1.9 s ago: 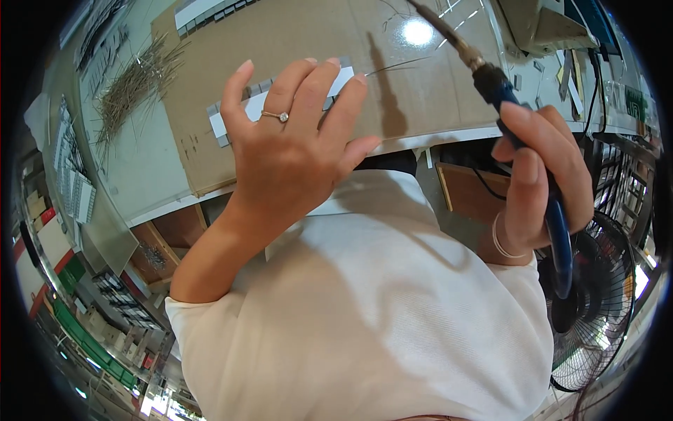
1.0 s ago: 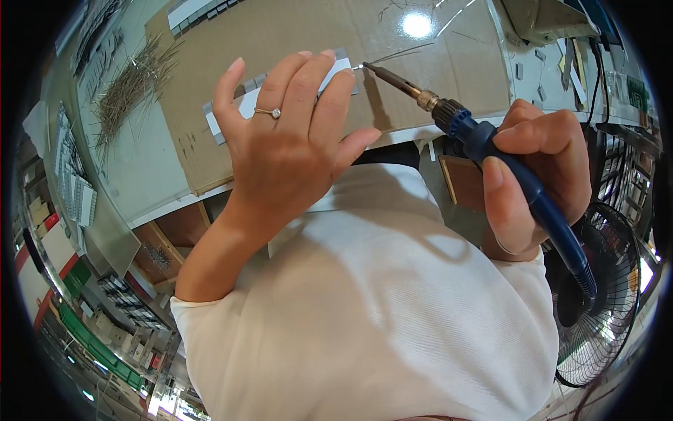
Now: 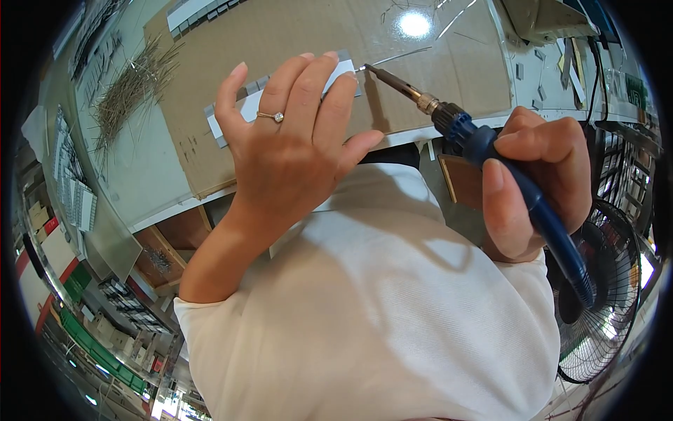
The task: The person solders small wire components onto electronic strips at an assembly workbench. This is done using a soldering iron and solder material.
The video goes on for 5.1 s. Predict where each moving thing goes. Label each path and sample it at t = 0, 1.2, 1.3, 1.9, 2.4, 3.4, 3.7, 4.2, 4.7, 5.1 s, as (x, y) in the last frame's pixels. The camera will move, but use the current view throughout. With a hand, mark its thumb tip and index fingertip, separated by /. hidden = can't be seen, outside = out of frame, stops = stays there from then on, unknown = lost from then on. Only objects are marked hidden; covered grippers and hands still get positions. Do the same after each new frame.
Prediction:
blue soldering iron: (473, 141) (473, 134) (461, 134) (481, 114) (440, 122) (188, 134) (181, 156) (174, 161) (212, 149) (226, 142)
left hand: (365, 130)/(342, 79) (358, 129)/(338, 78) (359, 133)/(338, 83) (191, 129)/(170, 104) (172, 173)/(165, 156) (201, 194)/(190, 193) (200, 197)/(195, 201) (205, 197)/(196, 182) (210, 186)/(197, 170) (225, 181)/(201, 155)
right hand: (484, 170)/(506, 144) (492, 165)/(513, 138) (485, 169)/(507, 143) (513, 156)/(531, 138) (473, 151)/(499, 131) (220, 180)/(197, 153) (219, 188)/(193, 193) (212, 190)/(189, 188) (249, 184)/(231, 179) (265, 174)/(243, 177)

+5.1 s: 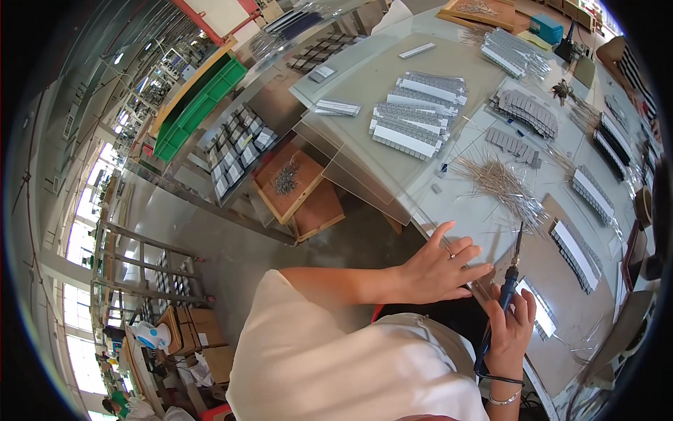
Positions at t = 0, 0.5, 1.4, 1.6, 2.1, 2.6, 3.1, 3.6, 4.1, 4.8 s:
blue soldering iron: (508, 288) (524, 282) (524, 276) (517, 273) (516, 270) (600, 296) (582, 361) (566, 352) (543, 342) (538, 328)
left hand: (465, 284)/(488, 267) (489, 301)/(491, 284) (485, 299)/(494, 278) (484, 297)/(496, 273) (477, 289)/(495, 268) (480, 314)/(499, 287) (463, 304)/(490, 272) (477, 302)/(501, 267) (482, 310)/(504, 271) (482, 307)/(505, 272)
right hand: (492, 316)/(493, 306) (509, 311)/(508, 296) (513, 298)/(512, 289) (509, 296)/(507, 285) (509, 292)/(506, 282) (596, 309)/(604, 290) (589, 376)/(594, 358) (569, 363)/(580, 353) (539, 352)/(554, 348) (538, 336)/(547, 339)

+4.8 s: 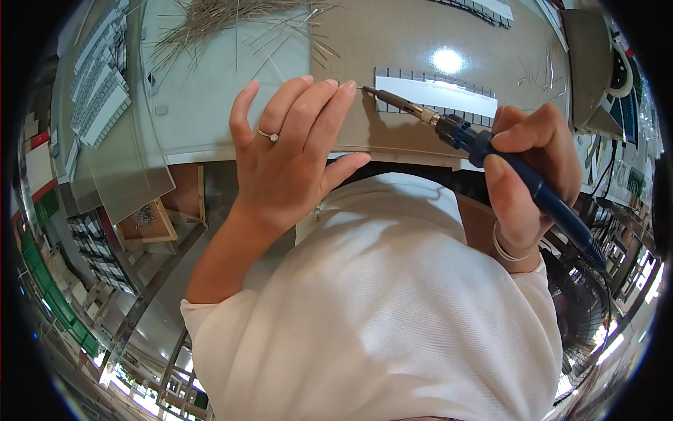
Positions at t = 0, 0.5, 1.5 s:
blue soldering iron: (478, 146) (626, 164) (567, 124)
white and gray cell strip: (437, 97) (437, 97) (434, 157)
thin metal wire: (351, 87) (343, 87) (335, 114)
left hand: (363, 153)/(348, 89) (375, 150)/(354, 86) (390, 162)/(410, 163)
right hand: (490, 172)/(507, 151) (635, 208)/(625, 186) (549, 126)/(555, 112)

